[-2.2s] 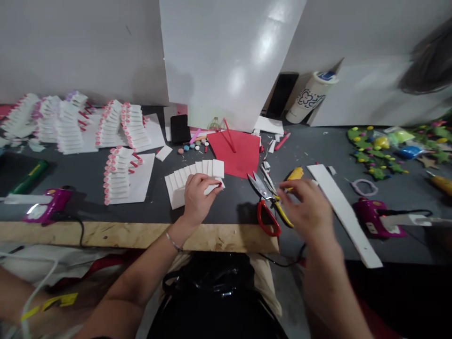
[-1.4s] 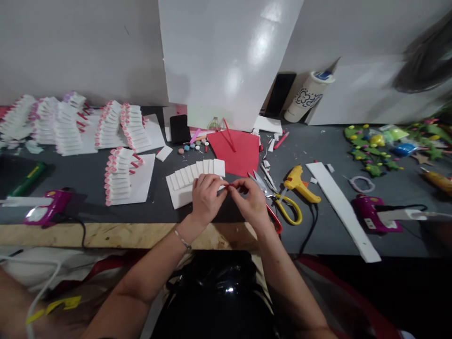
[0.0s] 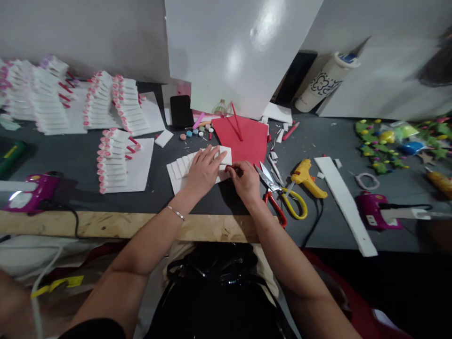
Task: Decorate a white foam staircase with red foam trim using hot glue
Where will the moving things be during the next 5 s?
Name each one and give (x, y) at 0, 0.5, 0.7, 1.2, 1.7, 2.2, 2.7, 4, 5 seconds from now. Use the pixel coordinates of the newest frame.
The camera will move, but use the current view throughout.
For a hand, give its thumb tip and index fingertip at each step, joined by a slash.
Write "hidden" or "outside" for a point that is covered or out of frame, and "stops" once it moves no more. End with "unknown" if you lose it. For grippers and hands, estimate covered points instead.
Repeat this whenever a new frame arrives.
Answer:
long rolled red strip: (237, 121) (237, 121) (237, 121) (237, 121) (237, 121) (237, 121) (237, 121) (237, 121) (241, 215)
left hand: (216, 166)/(226, 153) (215, 167)/(226, 155) (216, 167)/(226, 155) (215, 167)/(227, 155) (216, 168)/(226, 155) (216, 168)/(226, 153) (204, 166)/(215, 148) (194, 208)/(191, 195) (223, 224)/(233, 211)
right hand: (229, 168)/(228, 169) (228, 169)/(227, 171) (228, 169)/(227, 170) (228, 168)/(227, 169) (227, 169)/(227, 170) (234, 170)/(230, 165) (256, 168)/(249, 161) (271, 208)/(264, 205) (254, 215)/(253, 217)

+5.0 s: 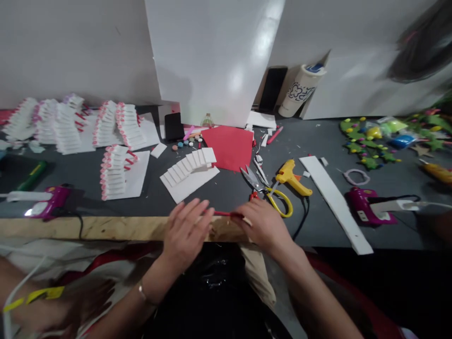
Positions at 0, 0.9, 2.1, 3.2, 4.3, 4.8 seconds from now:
long rolled red strip: (222, 214) (199, 206) (203, 189) (259, 197) (231, 176) (287, 143)
scissors with red and yellow handles: (260, 187) (260, 187) (274, 197) (279, 201) hidden (431, 288)
left hand: (204, 222)/(211, 209) (195, 211)/(200, 208) (202, 194)/(204, 195) (267, 206)/(260, 203) (242, 179)/(238, 185) (291, 156)/(291, 154)
right hand: (234, 214)/(234, 216) (262, 207)/(266, 196) (262, 211)/(271, 189) (291, 211)/(260, 187) unknown

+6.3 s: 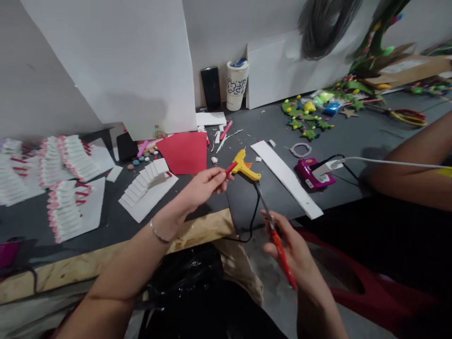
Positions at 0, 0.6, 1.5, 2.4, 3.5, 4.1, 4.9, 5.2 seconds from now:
long rolled red strip: (226, 173) (202, 200) (154, 189) (161, 178) (162, 178) (157, 176) (165, 178) (165, 178)
scissors with red and yellow handles: hidden (231, 230) (225, 230) (217, 233) stops
left hand: (227, 173)/(232, 181) (200, 206)/(203, 208) (155, 195)/(156, 194) (159, 173)/(160, 182) (160, 171)/(158, 180) (156, 172)/(155, 178) (166, 172)/(159, 182) (168, 174)/(160, 181)

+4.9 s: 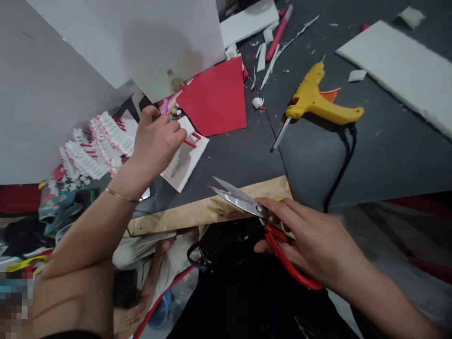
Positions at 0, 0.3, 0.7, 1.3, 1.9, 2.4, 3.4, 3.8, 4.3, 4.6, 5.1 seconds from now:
long rolled red strip: (186, 142) (186, 142) (187, 141) (182, 148) (205, 167) (200, 171) (207, 177) (210, 176) (217, 178) stops
scissors with red and yellow handles: (263, 213) (263, 213) (263, 213) (265, 214) (251, 202) (243, 200) (245, 203) (251, 204) (249, 203) (244, 200) (244, 203)
left hand: (184, 134)/(181, 149) (188, 136)/(181, 147) (191, 135)/(184, 146) (182, 148)/(177, 152) (195, 174)/(196, 176) (188, 181)/(189, 183) (192, 187)/(192, 187) (193, 187)/(199, 188) (201, 191)/(205, 194) stops
right hand: (253, 241)/(255, 205) (253, 240)/(255, 206) (253, 243)/(256, 205) (255, 240)/(256, 208) (237, 229)/(242, 198) (228, 224)/(234, 197) (234, 220)/(235, 199) (235, 225)/(240, 199) (233, 224)/(240, 196) (227, 229)/(238, 195) (225, 229)/(237, 197)

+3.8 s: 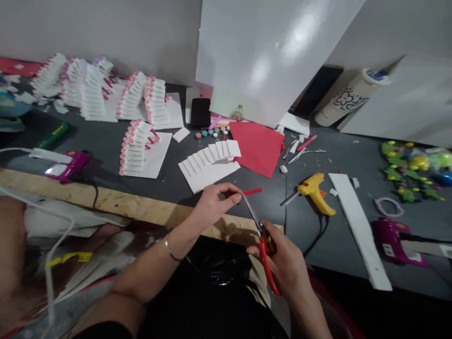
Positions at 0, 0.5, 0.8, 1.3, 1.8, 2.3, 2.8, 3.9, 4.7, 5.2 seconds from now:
long rolled red strip: (242, 194) (249, 199) (248, 201) (249, 200) (249, 198) (239, 189) (283, 168) (277, 174) stops
short curled red piece: hidden hidden hidden hidden hidden (265, 138) (265, 138) (246, 185) (236, 184) (234, 187)
scissors with red and yellow handles: (261, 233) (264, 231) (263, 227) (263, 229) (263, 228) (272, 222) (362, 201) (346, 193) stops
left hand: (242, 197)/(243, 200) (249, 203)/(249, 207) (249, 204)/(249, 208) (250, 203)/(249, 208) (251, 201)/(252, 205) (254, 191)/(252, 194) (288, 157)/(293, 158) (246, 190)/(247, 187) (234, 188)/(237, 184) (230, 191)/(236, 186)
right hand: (248, 244)/(254, 225) (252, 243)/(258, 222) (248, 244)/(259, 220) (250, 243)/(258, 221) (253, 236)/(257, 222) (264, 232)/(265, 220) (349, 205)/(358, 198) (255, 191)/(253, 183) (239, 187)/(238, 184) (236, 192)/(234, 193)

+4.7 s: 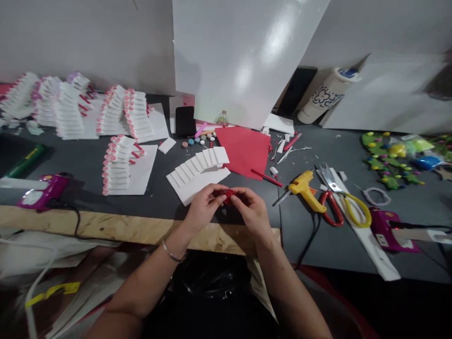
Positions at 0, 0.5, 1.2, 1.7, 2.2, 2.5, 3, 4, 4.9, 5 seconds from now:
short curled red piece: (228, 193) (226, 195) (225, 197) (229, 203) (229, 209) (232, 210) (232, 205) stops
right hand: (230, 196)/(230, 193) (228, 201)/(227, 202) (230, 203)/(229, 202) (230, 194)/(229, 198) (226, 198)/(226, 197) (229, 198)/(230, 204) (229, 198)/(227, 200) (233, 199)/(231, 199) stops

